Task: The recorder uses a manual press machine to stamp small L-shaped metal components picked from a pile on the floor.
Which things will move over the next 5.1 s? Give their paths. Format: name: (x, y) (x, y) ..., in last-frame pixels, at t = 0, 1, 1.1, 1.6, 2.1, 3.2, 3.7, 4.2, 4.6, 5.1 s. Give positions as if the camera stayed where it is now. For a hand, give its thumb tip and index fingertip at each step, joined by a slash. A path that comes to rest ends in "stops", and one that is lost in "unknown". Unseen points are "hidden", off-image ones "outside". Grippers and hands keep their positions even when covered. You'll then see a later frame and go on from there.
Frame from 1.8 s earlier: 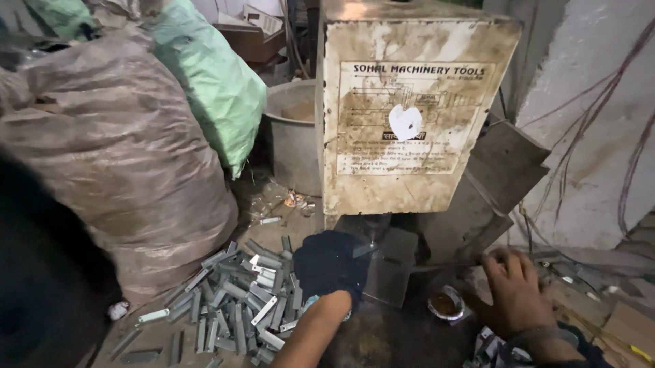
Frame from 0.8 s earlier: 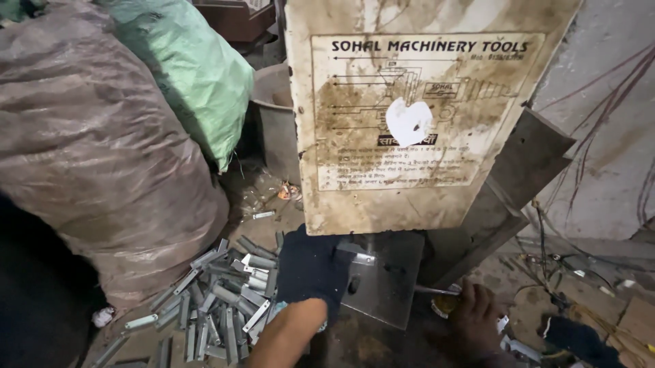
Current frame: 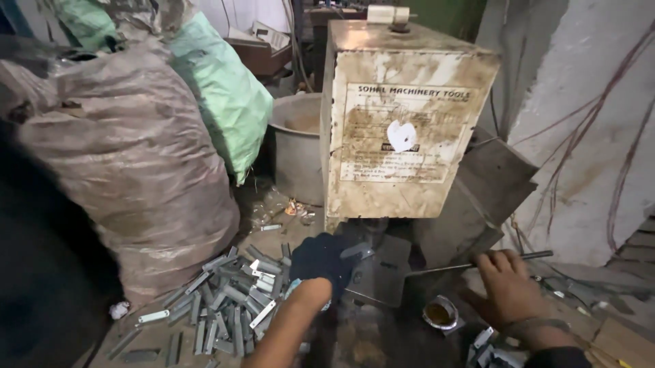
metal press lever rod: (479, 265) (470, 275) (469, 274) (458, 298) (447, 304) (478, 265) (478, 265) (478, 265) (478, 265) (469, 293)
small L-shaped metal bracket: hidden hidden hidden hidden hidden hidden hidden (373, 346) (359, 271) (367, 262)
left hand: (354, 259)/(352, 244) (355, 270)/(347, 250) (351, 272)/(347, 252) (351, 269)/(353, 249) (355, 266)/(356, 249) (356, 268)/(344, 248) (335, 260)/(325, 243) (340, 327)/(357, 313) (357, 278)/(353, 264) (347, 260)/(347, 249)
right hand: (465, 295)/(475, 255) (455, 306)/(468, 267) (453, 303)/(466, 268) (453, 321)/(463, 295) (438, 319)/(449, 299) (443, 352)/(444, 343) unknown

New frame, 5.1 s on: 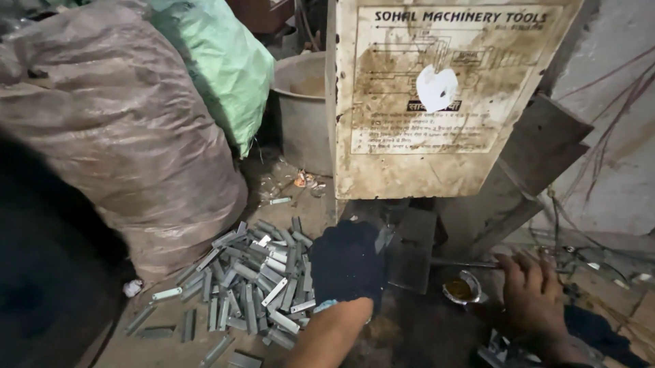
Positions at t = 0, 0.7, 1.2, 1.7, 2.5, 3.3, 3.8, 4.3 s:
metal press lever rod: (497, 266) (470, 284) (490, 274) (519, 247) (519, 248) (496, 270) (478, 278) (470, 287)
small L-shaped metal bracket: (384, 239) (370, 237) (376, 233) (380, 239) (376, 250) (372, 242) (372, 243) (382, 244)
left hand: (361, 238)/(360, 225) (357, 237)/(363, 220) (363, 232)/(368, 214) (369, 254)/(366, 234) (367, 261)/(366, 235) (368, 256)/(359, 228) (363, 245)/(360, 218) (349, 239)/(346, 218)
right hand: (484, 307)/(501, 260) (448, 312)/(476, 277) (489, 295)/(490, 274) (510, 281)/(521, 234) (506, 281)/(522, 238) (479, 305)/(495, 261) (482, 292)/(487, 270) (447, 317)/(469, 272)

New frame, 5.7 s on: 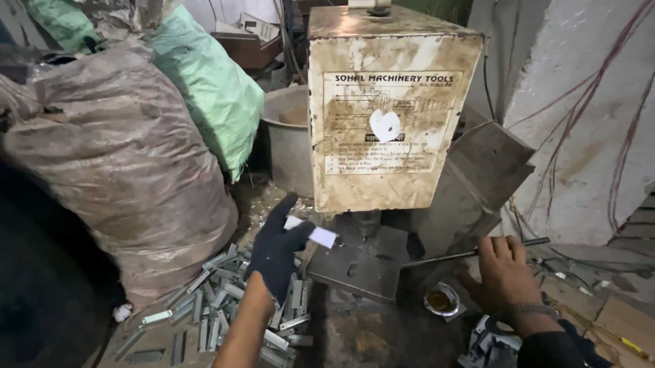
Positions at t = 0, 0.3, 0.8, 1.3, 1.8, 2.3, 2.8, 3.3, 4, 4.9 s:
metal press lever rod: (475, 254) (474, 254) (465, 273) (451, 284) (447, 291) (474, 252) (472, 251) (473, 250) (476, 254) (439, 296)
small L-shaped metal bracket: (311, 232) (350, 247) (352, 246) (348, 242) (351, 239) (347, 244) (344, 237) (350, 243) (346, 238) (352, 242)
left hand: (313, 231)/(301, 201) (353, 260)/(345, 215) (355, 258)/(343, 224) (349, 248)/(337, 232) (349, 249)/(337, 228) (346, 258)/(339, 234) (326, 237)/(325, 224) (352, 268)/(352, 238) (330, 247)/(323, 234) (344, 246)/(348, 229)
right hand: (460, 275)/(480, 240) (458, 275)/(479, 239) (452, 303)/(466, 265) (446, 294)/(456, 270) (448, 299)/(449, 280) (463, 273)/(474, 244) (461, 275)/(468, 245) (460, 271)/(470, 242) (462, 271)/(473, 241) (429, 309)/(444, 290)

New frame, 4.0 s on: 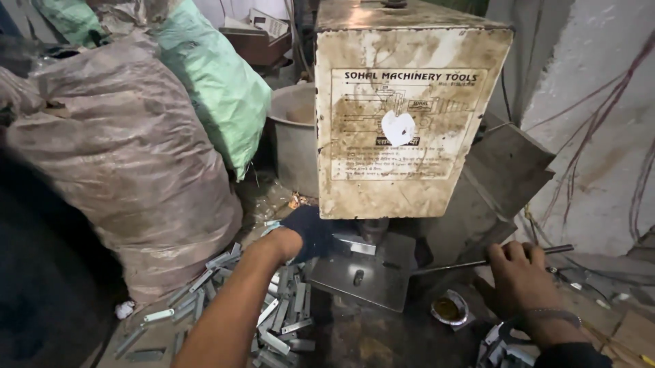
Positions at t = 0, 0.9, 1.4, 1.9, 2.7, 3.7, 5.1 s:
metal press lever rod: (491, 262) (451, 302) (483, 277) (493, 261) (490, 260) (486, 261) (461, 290)
small L-shaped metal bracket: (355, 243) (361, 248) (360, 245) (363, 252) (367, 264) (361, 262) (358, 247)
left hand: (338, 252)/(331, 238) (353, 252)/(357, 234) (351, 253)/(361, 230) (361, 262)/(361, 243) (359, 271)/(355, 262) (355, 275)/(345, 257) (345, 246)/(347, 230)
right hand: (477, 280)/(488, 249) (439, 315)/(455, 297) (472, 296)/(483, 271) (476, 291)/(486, 254) (472, 292)/(480, 249) (459, 292)/(466, 253) (458, 298)/(463, 283)

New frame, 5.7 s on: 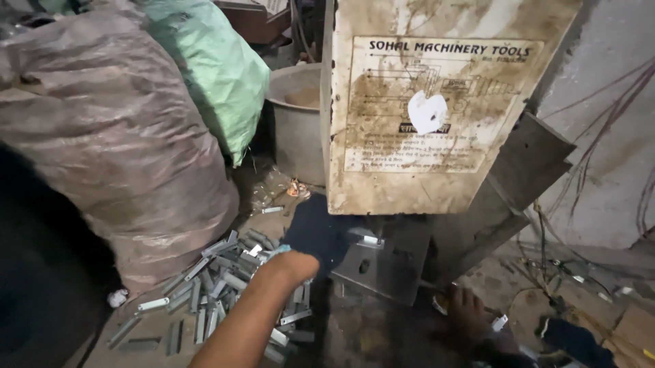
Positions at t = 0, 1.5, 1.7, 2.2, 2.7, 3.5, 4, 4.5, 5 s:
metal press lever rod: (458, 295) (505, 253) (505, 253) (505, 253) (505, 253) (485, 277) (474, 287) (462, 304) (505, 263)
small L-shaped metal bracket: hidden hidden hidden (376, 342) (367, 256) (372, 250) (360, 245) (361, 248) (363, 251)
left hand: (346, 235)/(356, 217) (276, 252)/(270, 252) (256, 268)/(241, 262) (354, 366)/(388, 322) (360, 267)/(358, 257) (355, 248)/(354, 235) (347, 243)/(348, 228) (351, 248)/(354, 224) (350, 259)/(352, 240)

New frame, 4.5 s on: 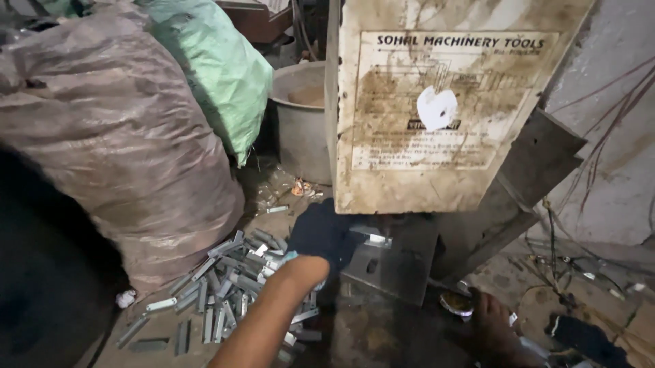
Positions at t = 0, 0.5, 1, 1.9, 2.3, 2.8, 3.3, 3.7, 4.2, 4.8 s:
metal press lever rod: (471, 294) (514, 251) (512, 249) (502, 274) (477, 282) (463, 291) (513, 259) (515, 256) (515, 255) (498, 273)
small L-shaped metal bracket: (372, 236) (373, 240) (379, 245) (383, 240) (379, 243) (386, 244) (369, 240) (369, 241) (345, 226) (378, 241)
left hand: (361, 236)/(364, 214) (361, 248)/(362, 229) (372, 256)/(374, 245) (372, 245)/(374, 224) (369, 247)/(372, 224) (372, 244)/(374, 221) (369, 249)/(361, 216) (366, 253)/(353, 214) (359, 241)/(339, 201) (383, 253)/(369, 215)
right hand: (455, 325)/(478, 279) (495, 280)/(517, 237) (498, 291)/(515, 246) (498, 302)/(513, 270) (484, 289)/(490, 278) (451, 316)/(469, 284) (508, 277)/(524, 248) (505, 275)/(525, 248) (506, 274)/(522, 243) (483, 296)/(505, 266)

